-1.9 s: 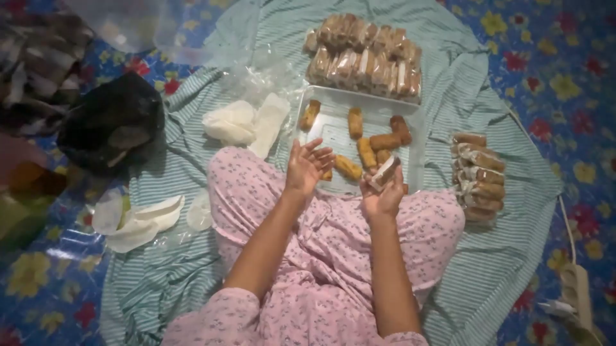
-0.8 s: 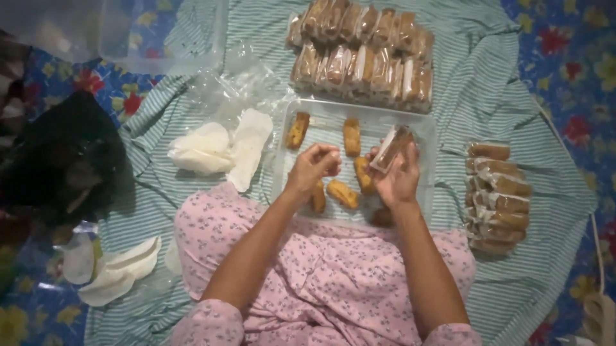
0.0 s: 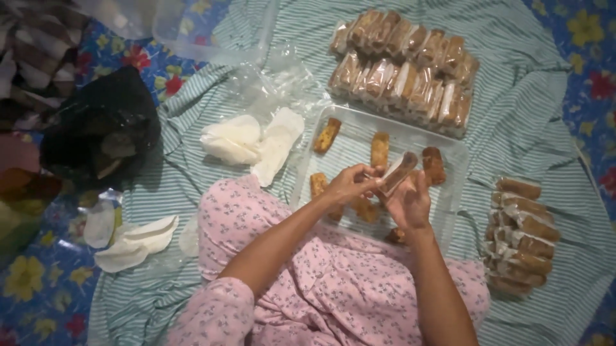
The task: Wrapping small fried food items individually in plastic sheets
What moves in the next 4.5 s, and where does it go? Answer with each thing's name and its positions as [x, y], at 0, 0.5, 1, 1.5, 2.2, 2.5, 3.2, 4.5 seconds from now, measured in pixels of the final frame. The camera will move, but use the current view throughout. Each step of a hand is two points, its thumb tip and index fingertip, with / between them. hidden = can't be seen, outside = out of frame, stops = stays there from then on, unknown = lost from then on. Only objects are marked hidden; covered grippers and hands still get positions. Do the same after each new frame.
left hand: [382, 181]/[378, 173] [384, 190]/[380, 177] [383, 194]/[381, 181] [384, 198]/[384, 186] [383, 192]/[381, 183] [382, 193]/[378, 181] [379, 184]/[376, 175] [366, 162]/[355, 144]
right hand: [424, 169]/[389, 160] [417, 173]/[378, 162] [435, 174]/[392, 158] [438, 174]/[399, 160] [382, 176]/[382, 168] [389, 173]/[386, 170] [400, 171]/[399, 172] [425, 167]/[396, 161]

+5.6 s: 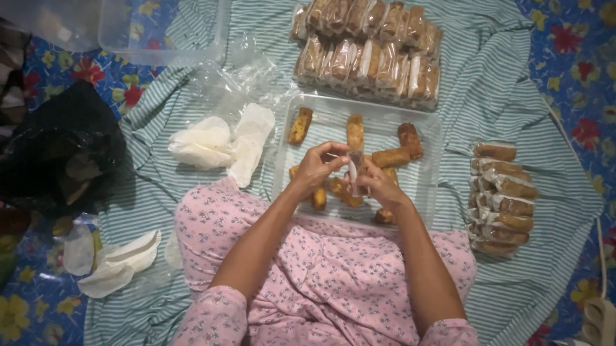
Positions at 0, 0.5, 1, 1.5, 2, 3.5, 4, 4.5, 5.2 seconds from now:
fried snack in clear plastic wrapper: [356, 171] [353, 171] [364, 164] [370, 159] [369, 160] [364, 164] [363, 166] stops
left hand: [351, 158]/[348, 144] [345, 156]/[347, 151] [340, 156]/[339, 151] [357, 177]/[353, 161] [356, 176]/[353, 162] [354, 179]/[353, 164] [350, 184]/[353, 166] stops
right hand: [350, 184]/[345, 167] [348, 183]/[344, 170] [358, 163]/[358, 150] [368, 154]/[370, 146] [365, 158]/[368, 151] [385, 148]/[384, 147] [384, 150]/[384, 146] [381, 152]/[383, 142] [376, 153]/[384, 144]

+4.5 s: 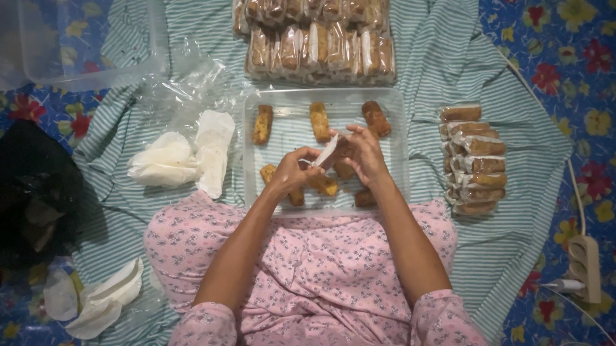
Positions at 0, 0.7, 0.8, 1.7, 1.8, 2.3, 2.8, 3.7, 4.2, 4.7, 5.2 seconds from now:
fried snack in clear plastic wrapper: [330, 153] [327, 155] [328, 154] [332, 149] [330, 149] [329, 145] [330, 143] [466, 104] [456, 109] stops
right hand: [346, 134]/[347, 124] [341, 136]/[347, 125] [344, 136]/[348, 126] [353, 128]/[347, 122] [352, 128]/[344, 121] [334, 143]/[341, 130] [322, 150]/[328, 139] [460, 115]/[466, 89] [463, 125]/[466, 110] [466, 117]/[462, 104] [469, 110]/[459, 103]

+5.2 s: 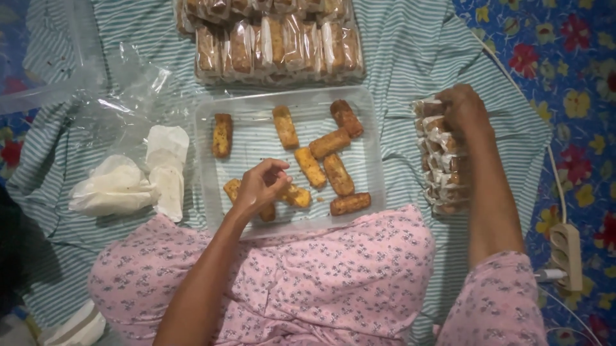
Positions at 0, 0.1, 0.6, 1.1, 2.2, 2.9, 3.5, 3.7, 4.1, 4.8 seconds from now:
left hand: [290, 181]/[289, 167] [290, 181]/[289, 167] [289, 180]/[288, 169] [289, 182]/[289, 170] [276, 164]/[265, 147] [166, 175]/[173, 163] [174, 165]/[179, 163] [176, 171]/[181, 162] [168, 173]/[169, 170] [153, 174]/[160, 159]
right hand: [447, 105]/[437, 97] [451, 100]/[447, 87] [416, 112]/[448, 88] [420, 113]/[463, 93] [300, 177]/[300, 156] [301, 169]/[297, 152] [299, 172]/[296, 153] stops

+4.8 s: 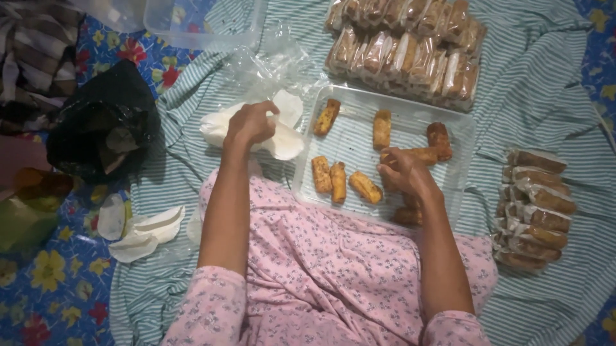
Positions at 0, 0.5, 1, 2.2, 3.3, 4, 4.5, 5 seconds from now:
white oval paper liner: [275, 123] [272, 102] [372, 144] [354, 153] [358, 157] stops
golden fried snack stick: [366, 187] [366, 187] [366, 187] [366, 187] [364, 190] [365, 190] [367, 183] [358, 158]
left hand: [269, 122]/[277, 113] [267, 95]/[270, 93] [355, 140]/[353, 135] [345, 141]/[355, 132] [348, 146]/[349, 140] [354, 183]/[361, 177] [355, 183]/[363, 173] [347, 164]/[348, 149]
right hand: [379, 168]/[381, 151] [380, 167]/[381, 150] [394, 141]/[396, 133] [375, 182]/[377, 168] [367, 208]/[376, 191] [370, 206]/[376, 191] [376, 198]/[381, 182] [368, 173]/[368, 148]

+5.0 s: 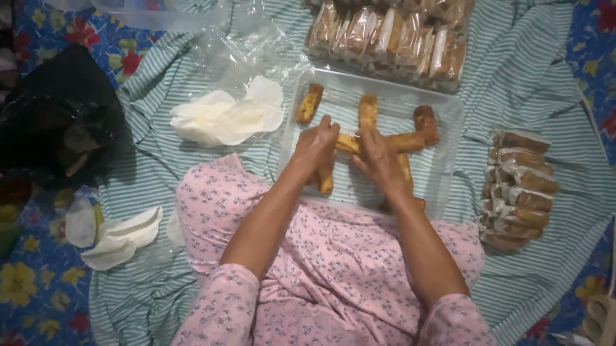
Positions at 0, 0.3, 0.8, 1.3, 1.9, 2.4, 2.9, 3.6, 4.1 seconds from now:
golden fried snack stick: [345, 143] [344, 142] [344, 142] [346, 143] [345, 143] [346, 142] [345, 141] [348, 144] [359, 169]
left hand: [333, 151]/[333, 135] [329, 146]/[330, 135] [332, 135]/[329, 124] [339, 135]/[343, 121] [337, 152]/[342, 133] [337, 151]/[344, 130] [335, 151]/[337, 138] [335, 151]/[336, 142] [358, 184]/[351, 166]
right hand: [355, 159]/[355, 133] [353, 157]/[355, 131] [363, 147]/[369, 132] [377, 135]/[380, 134] [383, 138]/[384, 132] stops

